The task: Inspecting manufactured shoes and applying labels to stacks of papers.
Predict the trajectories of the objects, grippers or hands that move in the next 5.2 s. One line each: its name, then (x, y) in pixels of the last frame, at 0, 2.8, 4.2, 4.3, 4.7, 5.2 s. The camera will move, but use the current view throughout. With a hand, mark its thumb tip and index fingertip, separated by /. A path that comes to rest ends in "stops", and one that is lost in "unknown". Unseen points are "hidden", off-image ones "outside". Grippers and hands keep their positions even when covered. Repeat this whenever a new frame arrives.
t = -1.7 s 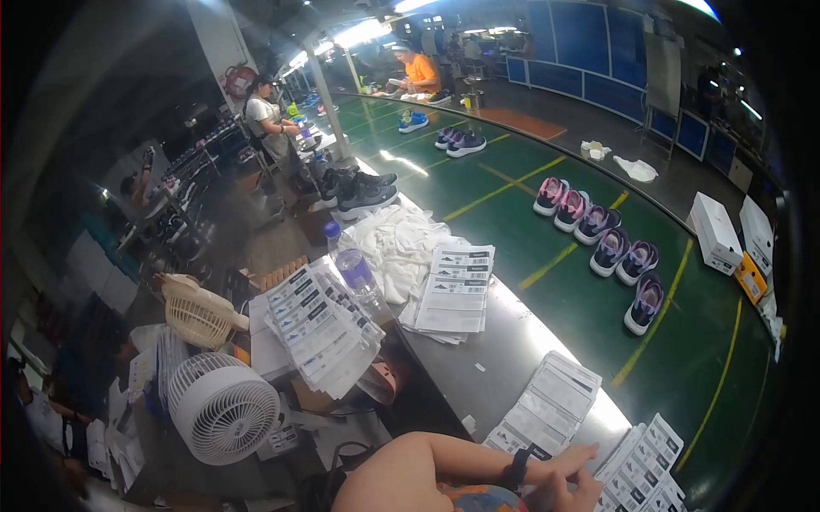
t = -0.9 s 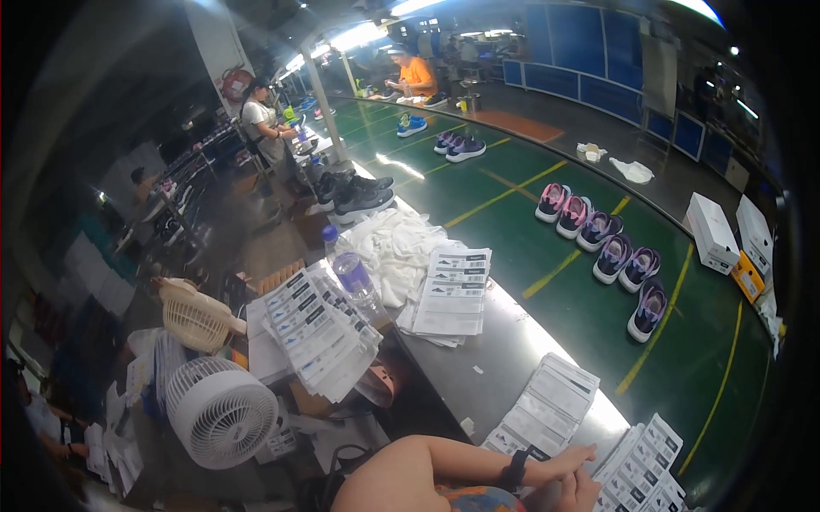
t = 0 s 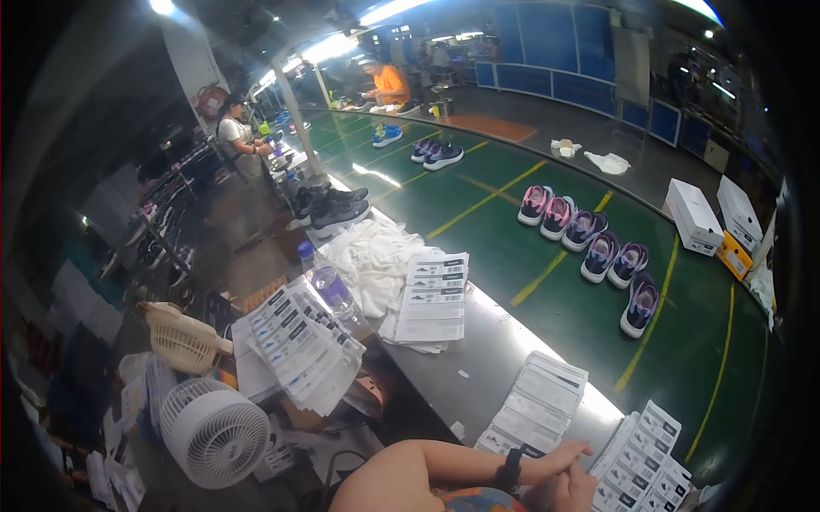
navy and purple sneaker: (628, 264) (628, 264) (550, 416) (546, 422) (560, 419) (562, 422)
navy and purple sneaker: (639, 306) (639, 306) (579, 446) (577, 452) (580, 448) (579, 464)
right hand: (562, 473)/(565, 462) (585, 478)/(590, 467) (532, 481)/(548, 464) (535, 490)/(558, 473) (582, 452)/(597, 442) (611, 412)/(605, 427)

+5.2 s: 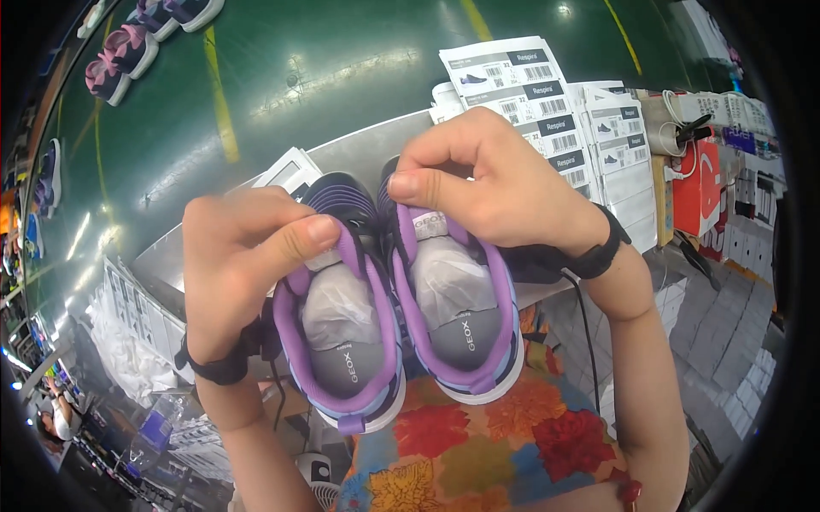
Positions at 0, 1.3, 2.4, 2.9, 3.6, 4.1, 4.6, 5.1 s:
navy and purple sneaker: (338, 314) (253, 259) outside stops
navy and purple sneaker: (451, 288) (461, 185) outside stops
barcode label sticker: (557, 257) (557, 257) (557, 257) (557, 257) (561, 257) (549, 245) (622, 227) (613, 22)
left hand: (333, 229)/(324, 232) (193, 362)/(133, 291) (438, 120)/(402, 40) (475, 199)/(491, 164) (483, 214)/(483, 169) (489, 215)/(491, 173) (556, 332)/(551, 243) (346, 116)/(312, 22)
right hand: (392, 189)/(418, 202) (505, 249)/(503, 130) (500, 247)/(516, 246) (509, 263)/(516, 262) (519, 251)/(523, 248) (546, 241)/(553, 243) (518, 324)/(560, 283) (610, 18)/(627, 26)

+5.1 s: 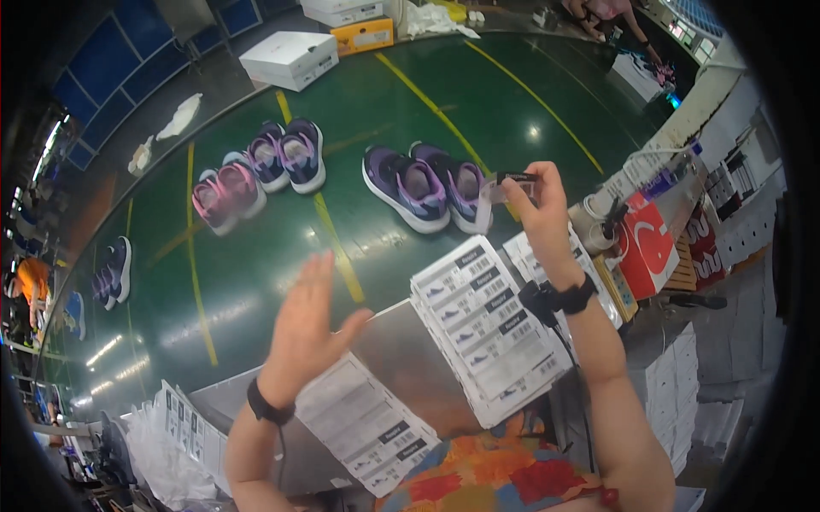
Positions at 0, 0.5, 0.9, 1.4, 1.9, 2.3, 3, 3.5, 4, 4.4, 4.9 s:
navy and purple sneaker: (268, 156) (268, 156) (268, 156) (276, 132) (369, 285) (399, 345) (396, 357) (397, 349) (392, 363) (370, 385) (371, 375)
navy and purple sneaker: (302, 155) (302, 155) (302, 155) (317, 142) (443, 294) (455, 334) (458, 334) (447, 338) (455, 348) (452, 361) (470, 342)
navy and pink sneaker: (214, 202) (205, 188) (163, 229) (194, 237) stops
navy and pink sneaker: (241, 187) (239, 179) (181, 228) (221, 215) stops
barcode label sticker: (502, 192) (488, 170) (534, 148) stops
left hand: (353, 312)/(327, 255) (248, 203)/(227, 191) (184, 257)/(165, 244) (308, 176)/(291, 147) (436, 380)/(417, 340) (416, 378)/(405, 364) (388, 307)/(381, 315) (416, 385)/(414, 368) (387, 384)/(380, 329) (355, 419)/(335, 345) (401, 381)/(371, 341)
right hand: (501, 189)/(518, 183) (481, 174)/(520, 146) (464, 290)/(473, 247) (458, 309)/(456, 283) (470, 385)/(470, 296) (471, 376)/(463, 357) (420, 293)/(426, 301) (457, 383)/(454, 367) (484, 356)/(446, 319) (494, 362)/(453, 323) (469, 352)/(450, 306)

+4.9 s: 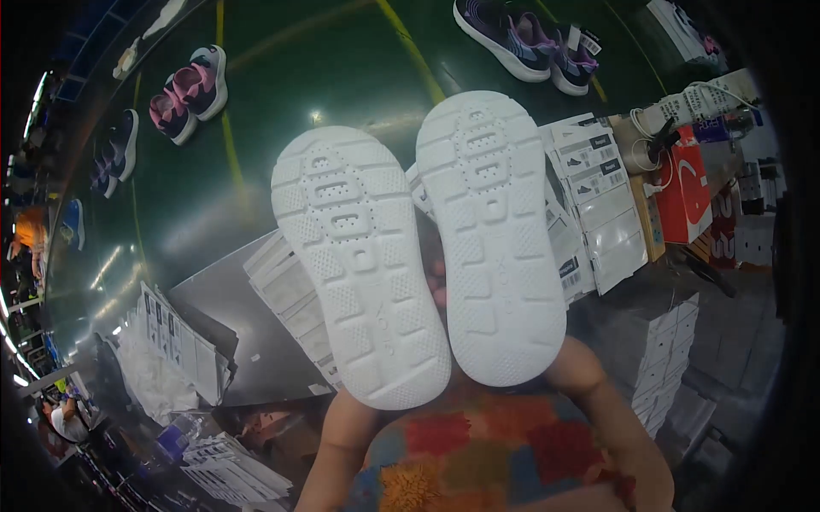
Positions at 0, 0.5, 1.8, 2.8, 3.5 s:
navy and purple sneaker: (359, 266) (318, 117) outside outside (174, 117)
navy and purple sneaker: (493, 238) (426, 62) outside outside hidden
white shoebox: hidden hidden outside outside (534, 61)
left hand: (397, 278)/(363, 220) (309, 144)/(285, 120) outside outside (201, 184)/(182, 169)
right hand: (489, 252)/(470, 188) (454, 113)/(459, 68) outside outside (609, 60)/(613, 36)

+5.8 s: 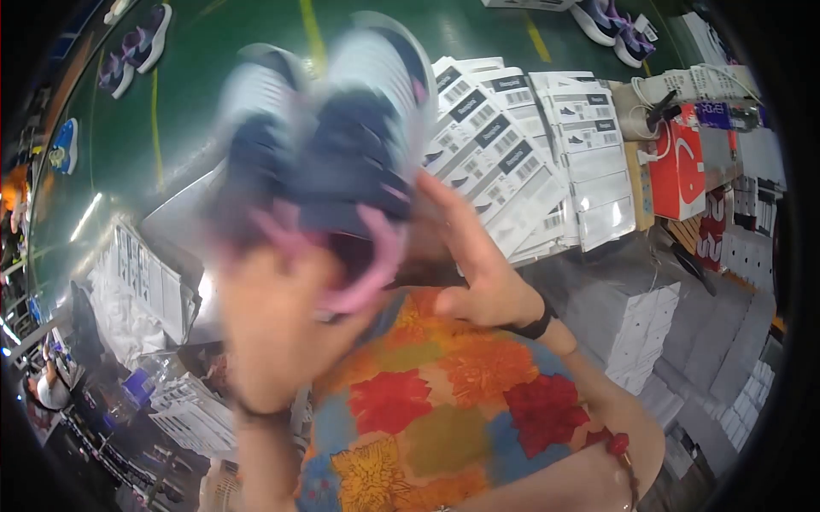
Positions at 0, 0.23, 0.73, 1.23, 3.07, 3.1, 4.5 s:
navy and pink sneaker: (256, 160) (336, 224) (343, 225) (323, 251) (262, 78) (258, 81) (347, 71)
navy and pink sneaker: (363, 160) (409, 204) (406, 202) (409, 213) (318, 50) (321, 43) (331, 81)
bunch of partly used label sheets: (287, 232) (287, 232) (287, 232) (287, 232) (287, 232) (287, 232) (294, 189)
left hand: (335, 276)/(303, 234) (333, 314)/(301, 283) (360, 281)/(335, 246) (309, 155)/(308, 163) (239, 82)/(222, 62) (248, 92)/(230, 69) (249, 250)/(227, 233)
right hand: (434, 276)/(442, 183) (425, 267)/(458, 184) (433, 248)/(420, 215) (359, 131)/(363, 137) (318, 32)/(334, 10) (321, 60)/(327, 29) (380, 271)/(356, 250)

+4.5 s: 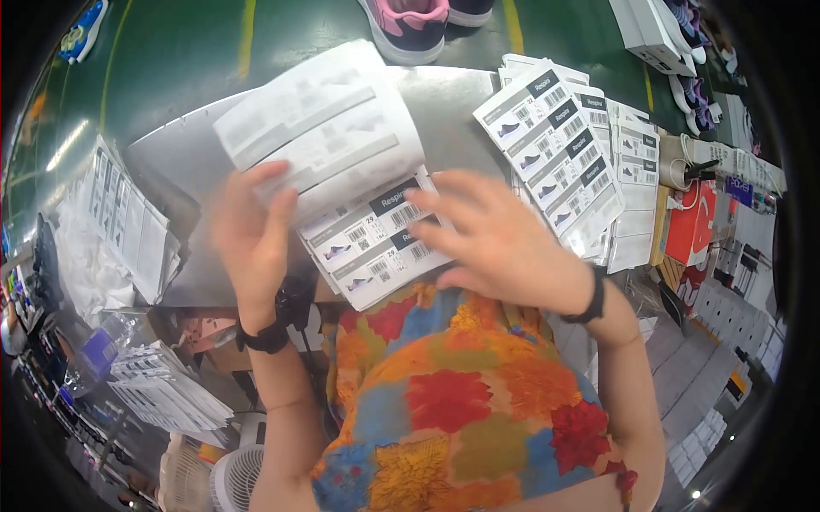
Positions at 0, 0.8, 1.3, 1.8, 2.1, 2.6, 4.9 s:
barcode label sticker: hidden hidden (391, 272) (391, 272) (386, 276) (390, 322) outside
bunch of partly used label sheets: (327, 134) (338, 140) (351, 146) (350, 147) (349, 147) (352, 148) (318, 154)
left hand: (282, 192)/(257, 164) (263, 168)/(247, 142) (318, 205)/(306, 153) (323, 199)/(302, 142) (324, 198)/(302, 143) (323, 204)/(308, 158) unknown
right hand: (448, 251)/(434, 221) (449, 257)/(443, 224) (429, 230)/(423, 203) (428, 229)/(428, 204) (433, 252)/(435, 232) (459, 324)/(468, 323) (499, 132)/(503, 76)

